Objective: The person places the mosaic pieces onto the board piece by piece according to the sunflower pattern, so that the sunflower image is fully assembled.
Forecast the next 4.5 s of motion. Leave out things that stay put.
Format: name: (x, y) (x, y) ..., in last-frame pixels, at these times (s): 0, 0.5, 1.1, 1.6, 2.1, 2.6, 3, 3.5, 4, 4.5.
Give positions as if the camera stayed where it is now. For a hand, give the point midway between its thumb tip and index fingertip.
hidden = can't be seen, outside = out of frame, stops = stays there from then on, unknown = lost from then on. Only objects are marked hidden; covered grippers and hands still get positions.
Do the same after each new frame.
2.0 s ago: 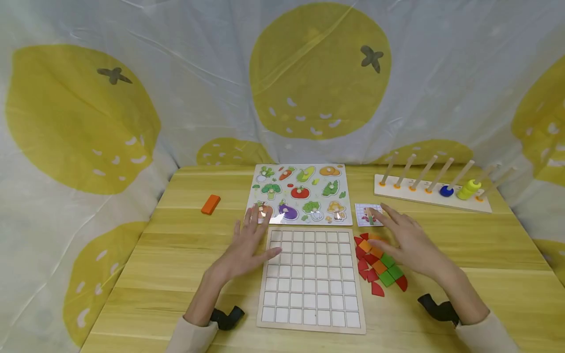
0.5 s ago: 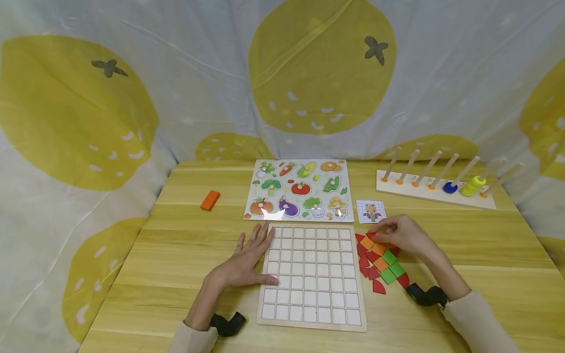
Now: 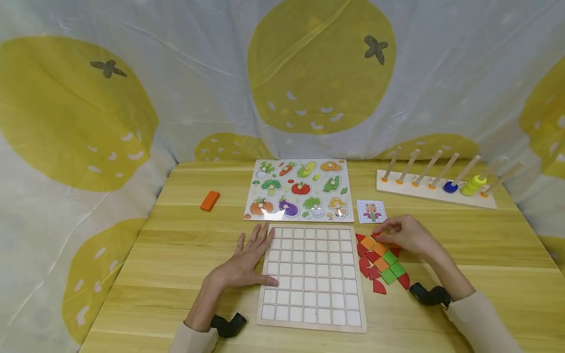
red triangle mosaic piece: (375, 235) (374, 235) (375, 237) (373, 237) (353, 236) (324, 245) stops
right hand: (370, 238) (369, 238) (371, 240) (370, 238) (349, 239) (319, 246) (320, 246) (317, 245) (316, 244) (337, 239)

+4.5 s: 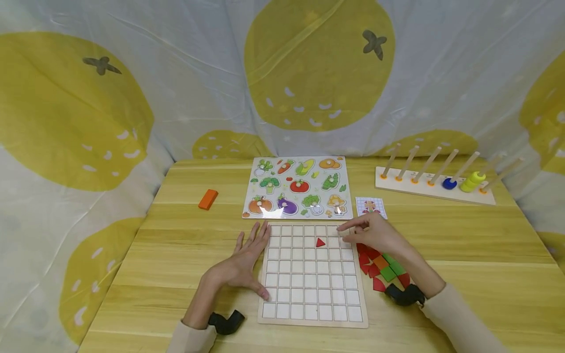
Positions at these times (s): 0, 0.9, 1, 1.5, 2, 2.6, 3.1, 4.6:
orange square mosaic piece: (383, 234) (381, 234) (381, 233) (379, 234) (378, 234) (337, 236) (312, 242) (310, 242)
right hand: (336, 237) (377, 235) (376, 235) (377, 237) (376, 236) (334, 239) (308, 244) (341, 230)

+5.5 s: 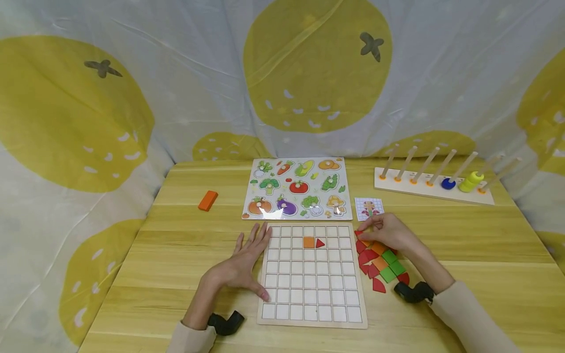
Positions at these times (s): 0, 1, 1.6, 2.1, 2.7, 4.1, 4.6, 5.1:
red triangle mosaic piece: (358, 233) (360, 234) (362, 236) (361, 234) (323, 234) (297, 243) stops
right hand: (354, 235) (357, 236) (358, 237) (358, 235) (319, 236) (292, 245) (301, 238) (351, 231)

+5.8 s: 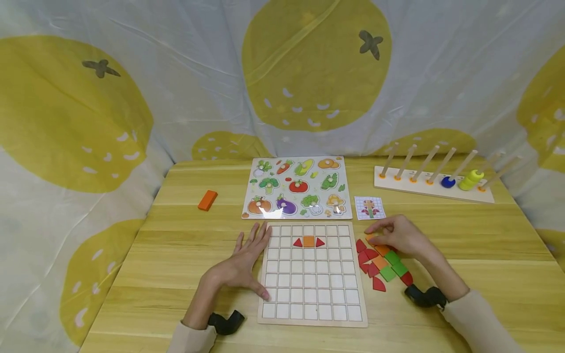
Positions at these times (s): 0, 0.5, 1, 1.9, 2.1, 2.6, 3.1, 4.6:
orange square mosaic piece: (372, 237) (369, 237) (371, 237) (370, 236) (368, 236) (338, 243) (324, 253) (321, 254)
right hand: (364, 240) (363, 240) (367, 240) (367, 240) (365, 240) (338, 247) (321, 254) (355, 238)

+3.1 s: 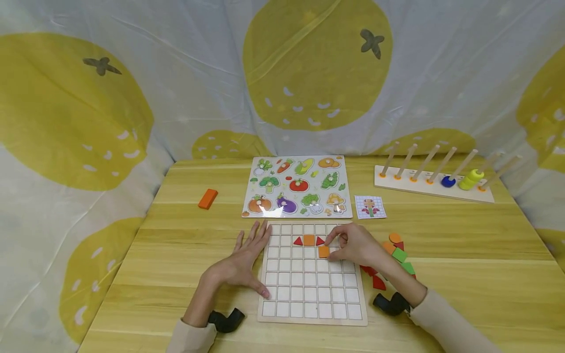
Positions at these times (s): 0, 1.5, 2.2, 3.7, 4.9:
orange round mosaic piece: (395, 237) hidden (395, 237) (386, 238) (312, 251)
right hand: (321, 253) (355, 237) (390, 237) (379, 242) (306, 254)

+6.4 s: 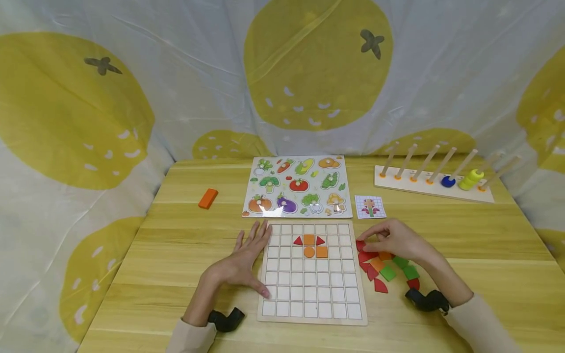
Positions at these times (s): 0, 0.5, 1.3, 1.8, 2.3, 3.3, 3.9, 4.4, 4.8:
red triangle mosaic piece: (365, 267) (365, 267) (363, 266) (365, 256) (367, 255) (344, 256) (324, 265) stops
right hand: (356, 246) (363, 250) (359, 264) (359, 260) (360, 260) (338, 260) (317, 267) stops

